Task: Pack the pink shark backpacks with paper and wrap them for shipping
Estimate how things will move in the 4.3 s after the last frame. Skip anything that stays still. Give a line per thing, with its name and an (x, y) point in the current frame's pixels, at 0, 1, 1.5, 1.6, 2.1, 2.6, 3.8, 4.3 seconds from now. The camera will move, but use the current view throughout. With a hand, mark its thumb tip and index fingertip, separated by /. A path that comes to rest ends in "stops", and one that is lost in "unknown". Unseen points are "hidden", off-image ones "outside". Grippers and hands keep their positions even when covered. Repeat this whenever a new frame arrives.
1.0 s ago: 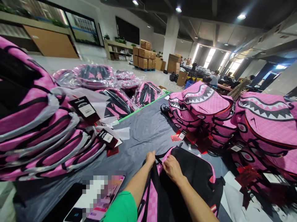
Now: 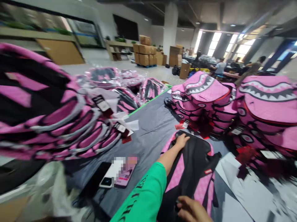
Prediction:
pink shark backpack: (190, 173) (182, 169) (183, 168) (182, 168) (184, 165) (183, 171) (186, 170) (185, 166)
left hand: (190, 135)/(188, 136) (204, 159)/(210, 153) (205, 169)/(208, 169) (205, 185)/(206, 184) (181, 153)/(179, 153) (179, 146)/(182, 142) (193, 161)/(192, 149) (193, 161)/(192, 149)

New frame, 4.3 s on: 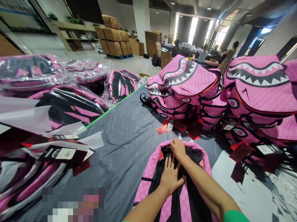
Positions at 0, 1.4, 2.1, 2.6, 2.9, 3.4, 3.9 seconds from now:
pink shark backpack: (175, 185) (180, 186) (178, 211) (180, 194) (182, 193) (177, 198) (173, 212)
left hand: (186, 175)/(182, 158) (181, 173)/(185, 161) (184, 172)/(187, 168) outside outside (179, 221)/(183, 203) outside/(175, 208)
right hand: (170, 146)/(170, 146) (197, 153)/(194, 146) outside/(170, 209) (185, 200)/(179, 187) outside outside (184, 209)/(178, 198)

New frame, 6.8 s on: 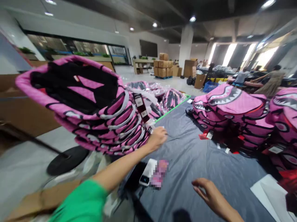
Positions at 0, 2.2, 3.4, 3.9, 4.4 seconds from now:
pink shark backpack: (228, 101) (231, 107) hidden hidden (206, 187)
right hand: (194, 190)/(191, 187) (245, 124)/(245, 126) outside outside outside

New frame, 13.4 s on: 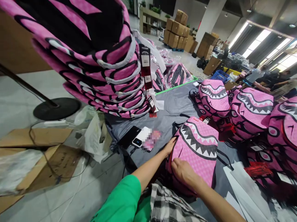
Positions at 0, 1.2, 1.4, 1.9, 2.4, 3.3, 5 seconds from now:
pink shark backpack: (195, 154) (195, 157) (196, 158) (195, 156) (193, 157) (201, 156) outside
left hand: (178, 139)/(178, 138) (161, 146)/(164, 138) (175, 167)/(178, 163) (178, 184)/(182, 183) (176, 184)/(181, 187) (206, 202)/(203, 202) outside
right hand: (175, 164)/(173, 166) (186, 201)/(184, 206) (185, 196)/(181, 192) (181, 190)/(178, 200) (214, 166)/(215, 167) (206, 198)/(205, 202) (288, 209)/outside

